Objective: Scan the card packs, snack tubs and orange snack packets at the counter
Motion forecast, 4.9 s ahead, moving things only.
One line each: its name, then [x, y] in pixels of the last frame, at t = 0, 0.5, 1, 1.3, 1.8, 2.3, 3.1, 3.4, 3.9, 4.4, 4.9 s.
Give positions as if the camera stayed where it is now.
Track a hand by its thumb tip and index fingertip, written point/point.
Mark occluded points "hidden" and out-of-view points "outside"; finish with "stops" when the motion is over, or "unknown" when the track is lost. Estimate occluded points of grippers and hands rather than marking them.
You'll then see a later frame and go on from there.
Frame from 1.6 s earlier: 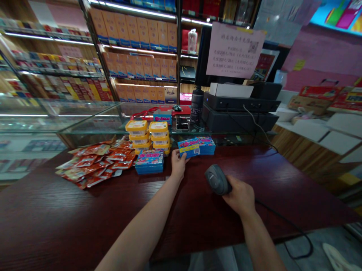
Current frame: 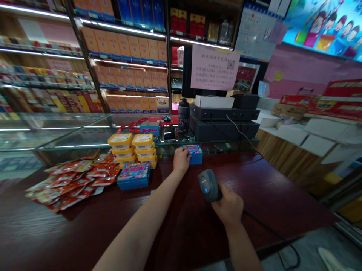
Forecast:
gray handheld barcode scanner: [209, 186] [210, 189] [211, 189] [211, 189] [207, 191] [203, 195] [207, 190] stops
blue and pink card pack: [134, 171] [134, 171] [135, 177] [146, 182] [175, 159] [175, 162] [178, 161] [186, 149] [193, 150] stops
left hand: [190, 156]/[191, 154] [168, 183]/[174, 174] [147, 188]/[148, 174] [149, 188]/[156, 183] [172, 164]/[170, 163] [176, 167]/[172, 164] [178, 167]/[173, 165] [180, 154]/[181, 151] [193, 158]/[196, 153] [189, 156]/[188, 151] [176, 172]/[180, 164]
right hand: [216, 194]/[214, 185] [215, 196]/[215, 188] [213, 197]/[216, 190] [213, 197]/[216, 189] [212, 198]/[211, 189] [210, 203]/[208, 196] [213, 197]/[213, 187] [215, 194]/[215, 182] [215, 194]/[214, 184] stops

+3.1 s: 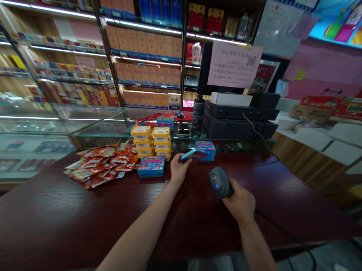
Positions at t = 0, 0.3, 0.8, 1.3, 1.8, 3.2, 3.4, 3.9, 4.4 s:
blue and pink card pack: [193, 154] [201, 143] [206, 144] stops
blue and pink card pack: [152, 163] [152, 163] [152, 163] [152, 163] [152, 163] [185, 164] [192, 153] stops
left hand: [192, 159]/[188, 157] [196, 147]/[196, 144] [206, 152]/[209, 148] [202, 150]/[201, 146] [190, 164]/[193, 157] [171, 169]/[177, 165] [186, 160]/[184, 158] stops
right hand: [226, 190]/[226, 181] [228, 188]/[229, 177] [228, 188]/[226, 179] [228, 188]/[226, 179] [227, 190]/[226, 181] [224, 192]/[226, 185] [224, 192]/[224, 184] [223, 195]/[222, 189] [223, 194]/[222, 187]

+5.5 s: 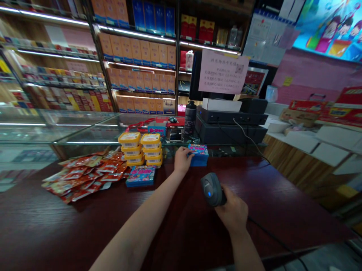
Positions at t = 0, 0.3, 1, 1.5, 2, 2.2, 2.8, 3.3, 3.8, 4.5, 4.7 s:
gray handheld barcode scanner: [212, 190] [212, 190] [213, 192] [214, 192] [214, 192] [213, 192] [208, 196] [207, 200] [211, 192] stops
blue and pink card pack: [141, 174] [141, 174] [141, 174] [144, 174] [158, 177] [173, 173] [175, 163] [176, 164] [179, 153] [200, 149] [199, 149]
left hand: [194, 155]/[194, 152] [194, 154]/[194, 154] [170, 179]/[173, 171] [153, 186]/[153, 172] [158, 183]/[164, 178] [162, 177]/[166, 174] [174, 169]/[171, 166] [175, 169]/[172, 167] [178, 160]/[174, 158] [199, 156]/[200, 151] [194, 153]/[193, 151]
right hand: [220, 198]/[218, 186] [220, 198]/[217, 186] [218, 199]/[218, 189] [217, 201]/[220, 191] [217, 201]/[219, 191] [216, 200]/[218, 191] [214, 204]/[213, 197] [213, 207]/[212, 200] [215, 199]/[215, 189] [218, 198]/[215, 186] [218, 198]/[215, 187]

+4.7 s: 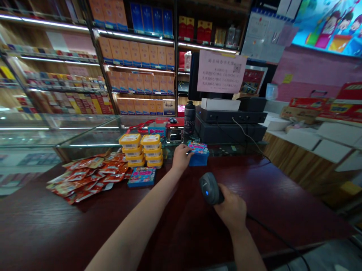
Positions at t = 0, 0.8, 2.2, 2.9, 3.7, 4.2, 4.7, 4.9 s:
gray handheld barcode scanner: [211, 189] [211, 189] [213, 193] [207, 201] [209, 194] [207, 192] stops
blue and pink card pack: [142, 175] [142, 175] [167, 172] [170, 171] [168, 168] [194, 137] [198, 145] [198, 145]
left hand: [193, 152]/[193, 151] [190, 160]/[194, 153] [156, 172]/[156, 175] [167, 178]/[163, 175] [165, 174]/[161, 171] [192, 141]/[194, 139] [196, 151]/[196, 146] [191, 149]/[192, 150]
right hand: [218, 197]/[215, 186] [217, 197]/[216, 189] [216, 200]/[216, 191] [212, 208]/[210, 199] [215, 201]/[215, 197] stops

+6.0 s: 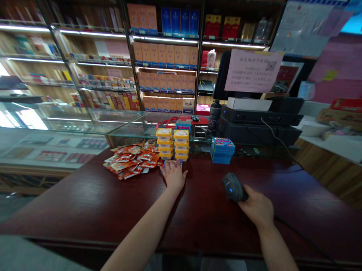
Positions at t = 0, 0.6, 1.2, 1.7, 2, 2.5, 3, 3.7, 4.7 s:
gray handheld barcode scanner: [235, 187] [236, 188] [234, 190] [226, 187] [223, 181] [218, 179] [215, 178] [220, 181] [220, 180]
blue and pink card pack: [173, 164] [184, 172] [193, 166] [191, 163] [190, 162] [189, 163] [184, 161] [207, 137] [224, 138]
left hand: [186, 171]/[180, 163] [189, 175]/[180, 166] [193, 166]/[189, 162] [190, 165]/[185, 164] [189, 165]/[183, 163] [188, 164]/[183, 163] [184, 162]/[182, 160] [205, 143]/[201, 135] [222, 143]/[219, 141]
right hand: [240, 195]/[241, 192] [239, 195]/[241, 191] [239, 197]/[240, 192] [223, 196]/[224, 193] [215, 194]/[221, 193] [212, 191]/[216, 190] [222, 188]/[222, 182] [228, 190]/[226, 183] [229, 189]/[227, 183]

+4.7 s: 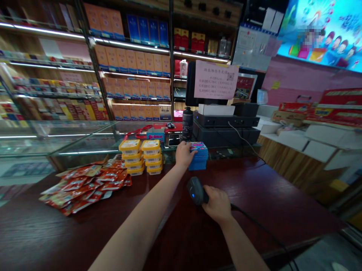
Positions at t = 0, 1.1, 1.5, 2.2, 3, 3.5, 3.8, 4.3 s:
gray handheld barcode scanner: [197, 191] [199, 195] [199, 192] [188, 197] [202, 193] [208, 194] [210, 191] [211, 191]
yellow snack tub: [150, 145] [150, 147] [158, 164] [160, 182] [166, 186] [186, 177] [200, 172] [202, 174]
left hand: [196, 151]/[193, 150] [140, 153]/[146, 153] [147, 173]/[150, 169] [153, 189]/[154, 186] [160, 195]/[162, 188] [182, 186]/[181, 177] [196, 180]/[193, 175] [183, 174]/[184, 175]
right hand: [206, 200]/[203, 193] [207, 202]/[203, 192] [207, 201]/[205, 192] [184, 214]/[184, 200] [208, 203]/[208, 196] [214, 201]/[213, 194] [215, 199]/[215, 191] [216, 199]/[216, 193]

